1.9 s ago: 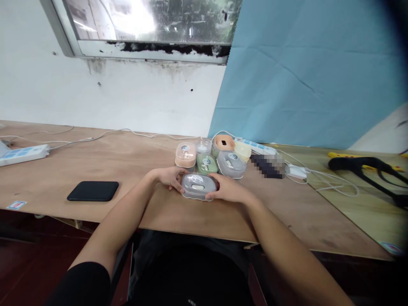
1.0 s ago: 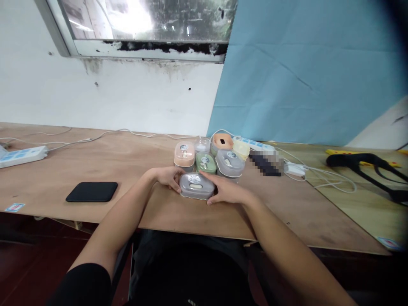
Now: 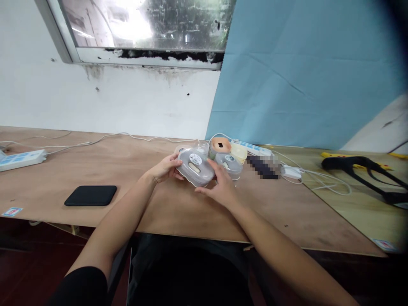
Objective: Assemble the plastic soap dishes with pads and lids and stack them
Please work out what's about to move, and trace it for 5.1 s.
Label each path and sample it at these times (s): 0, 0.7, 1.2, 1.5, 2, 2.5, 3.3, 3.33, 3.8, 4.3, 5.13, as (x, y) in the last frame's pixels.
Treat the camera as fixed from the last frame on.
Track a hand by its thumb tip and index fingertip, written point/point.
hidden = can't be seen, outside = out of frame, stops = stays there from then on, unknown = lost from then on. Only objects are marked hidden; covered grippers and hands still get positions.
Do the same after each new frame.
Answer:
gray soap dish with clear lid: (195, 167) (205, 161) stops
cream soap dish base: (238, 151) (238, 151) (238, 151) (238, 151) (241, 151) (221, 139) (208, 196) (208, 196) (206, 196) (205, 198) (204, 203)
peach slotted soap dish insert: (221, 145) (221, 145) (221, 145) (221, 145) (221, 145) (221, 145) (221, 145) (221, 145) (220, 145) (226, 133) (205, 178)
left hand: (183, 163)/(188, 157) (177, 151)/(179, 151) (183, 160)/(176, 150) (183, 162)/(172, 149) (178, 158)/(168, 148) (194, 171)/(181, 146) (202, 209)/(208, 183) (203, 209)/(208, 183) (204, 201)/(205, 183) unknown
right hand: (197, 189)/(206, 159) (206, 175)/(207, 157) (206, 166)/(207, 152) (249, 147)/(247, 143) (248, 157)/(246, 157) (235, 157)/(232, 154) (238, 146)/(231, 145) (238, 145)/(230, 145) (225, 148)/(226, 150) (230, 137)/(231, 143) (218, 174)/(218, 163)

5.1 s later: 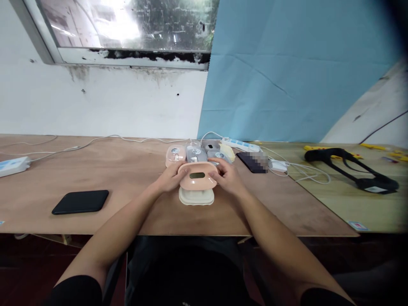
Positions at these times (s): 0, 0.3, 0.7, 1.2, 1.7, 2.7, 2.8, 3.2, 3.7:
cream soap dish base: (196, 197) (196, 197) (196, 197) (193, 203) (189, 202) (189, 202) (189, 202) (189, 202) hidden
peach slotted soap dish insert: (197, 176) (197, 184) (195, 191) (193, 192) (189, 191) stops
clear lid with sticker: hidden hidden hidden hidden (193, 142) (190, 146) (190, 143) (194, 133) (190, 178)
right hand: (209, 172)/(209, 161) (208, 175)/(203, 172) (204, 185)/(203, 186) (201, 183)/(203, 187) (191, 134)/(191, 134) (183, 146)/(187, 145) (184, 143)/(188, 142) (210, 137)/(206, 139) (203, 196)/(200, 166)

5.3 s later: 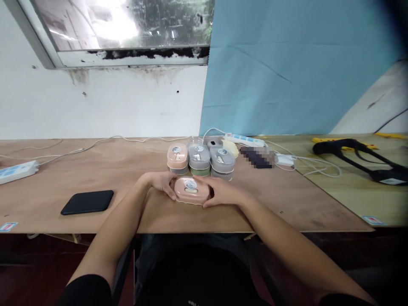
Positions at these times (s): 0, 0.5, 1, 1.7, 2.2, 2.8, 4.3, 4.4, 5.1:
peach slotted soap dish insert: (192, 192) (194, 163) (178, 153) stops
clear lid with sticker: (191, 185) (197, 154) (178, 143) stops
cream soap dish base: (231, 148) (231, 148) (231, 148) (230, 145) (230, 147) (235, 145) (209, 197) (206, 195) (202, 192)
gray slotted soap dish insert: (214, 142) (214, 142) (214, 142) (214, 142) (214, 142) (214, 142) (214, 142) (214, 142) (224, 129)
left hand: (175, 200)/(182, 188) (169, 156)/(172, 154) (178, 159)/(168, 142) (179, 157)/(172, 144) (182, 166)/(167, 145) (180, 163)/(163, 145) (205, 213)/(203, 186) (203, 211)/(198, 186) (199, 190)/(196, 178)
right hand: (206, 208)/(195, 175) (201, 179)/(203, 149) (177, 161)/(186, 144) (237, 150)/(239, 145) (236, 156)/(233, 154) (244, 151)/(243, 150) (233, 141)/(229, 141) (228, 143)/(223, 141) (226, 141)/(230, 141)

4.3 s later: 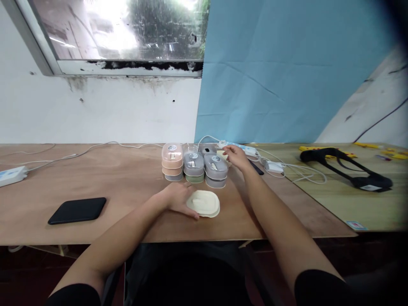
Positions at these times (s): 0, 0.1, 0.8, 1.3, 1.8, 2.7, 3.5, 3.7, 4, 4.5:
cream soap dish base: (203, 203) (200, 202) (196, 198) (195, 211) stops
gray slotted soap dish insert: (208, 150) (208, 150) (217, 137) (199, 163) (201, 182) (196, 200) stops
clear lid with sticker: (190, 147) (190, 147) (190, 147) (190, 147) (190, 147) (190, 147) (190, 147) (191, 147) (190, 146) (201, 128)
left hand: (198, 220)/(197, 192) (197, 218)/(192, 192) (193, 197)/(191, 185) (187, 176)/(184, 168) (188, 176)/(186, 179) (185, 190)/(176, 196) (186, 190)/(174, 199) (187, 191)/(174, 199) (187, 190)/(175, 198) (187, 185)/(181, 183)
right hand: (225, 148)/(222, 148) (221, 150)/(217, 148) (219, 148)/(223, 149) (218, 170)/(220, 173) (217, 175)/(221, 178) (203, 188)/(211, 194) (200, 155)/(192, 152) (199, 156)/(196, 155) (197, 149)/(196, 148) (218, 139)/(217, 143)

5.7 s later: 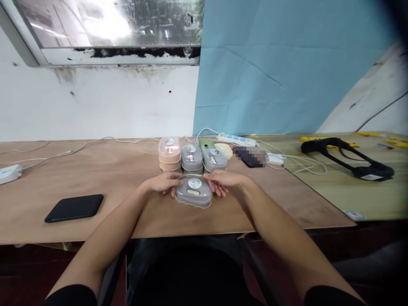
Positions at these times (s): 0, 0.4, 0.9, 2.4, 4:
gray slotted soap dish insert: (194, 194) (193, 194) (190, 194) (203, 159) (194, 151)
clear lid with sticker: (194, 184) (193, 187) (191, 186) (204, 151) (193, 143)
left hand: (184, 183)/(187, 179) (186, 182)/(184, 187) (184, 179)/(180, 186) (181, 174)/(172, 184) (158, 154)/(165, 150)
right hand: (202, 174)/(213, 190) (201, 183)/(209, 189) (200, 184)/(207, 187) (206, 174)/(209, 150) (201, 147)/(199, 147)

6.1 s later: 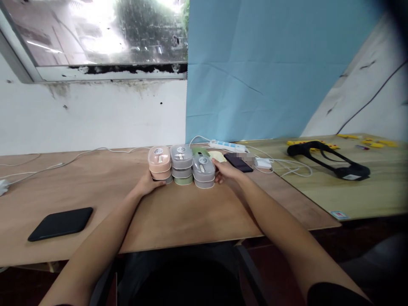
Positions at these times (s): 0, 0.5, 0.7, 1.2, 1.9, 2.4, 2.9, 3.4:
gray soap dish with clear lid: (182, 172) (168, 172) (160, 171) (149, 170) (145, 167) stops
peach slotted soap dish insert: (159, 160) (145, 160) (137, 159) (125, 159) (121, 157) stops
clear lid with sticker: (159, 152) (145, 152) (136, 152) (125, 152) (121, 150) stops
gray slotted soap dish insert: (181, 158) (167, 158) (159, 158) (148, 157) (144, 155) stops
clear lid with sticker: (181, 150) (167, 150) (159, 150) (148, 150) (143, 148) stops
peach soap dish with clear lid: (161, 174) (147, 172) (140, 172) (128, 171) (124, 168) stops
gray soap dish with clear lid: (165, 181) (151, 179) (145, 179) (136, 177) (131, 176) stops
green soap dish with clear lid: (183, 180) (169, 180) (162, 179) (152, 178) (148, 175) stops
gray soap dish with clear lid: (203, 167) (189, 167) (180, 167) (169, 166) (165, 163) stops
gray soap dish with clear lid: (204, 183) (190, 184) (182, 183) (172, 181) (167, 178) (166, 177) (166, 176) hidden
left hand: (166, 182)/(160, 165) (152, 178)/(149, 162) (146, 179)/(145, 166) (136, 176)/(134, 166) (134, 171)/(126, 161) (133, 172)/(120, 163) (132, 169)/(108, 158) (182, 187)/(185, 179)
right hand: (211, 158)/(211, 171) (198, 159)/(197, 173) (190, 159)/(190, 173) (179, 157)/(179, 171) (177, 154)/(173, 170) (175, 155)/(172, 169) (205, 157)/(203, 157) (221, 163)/(219, 158)

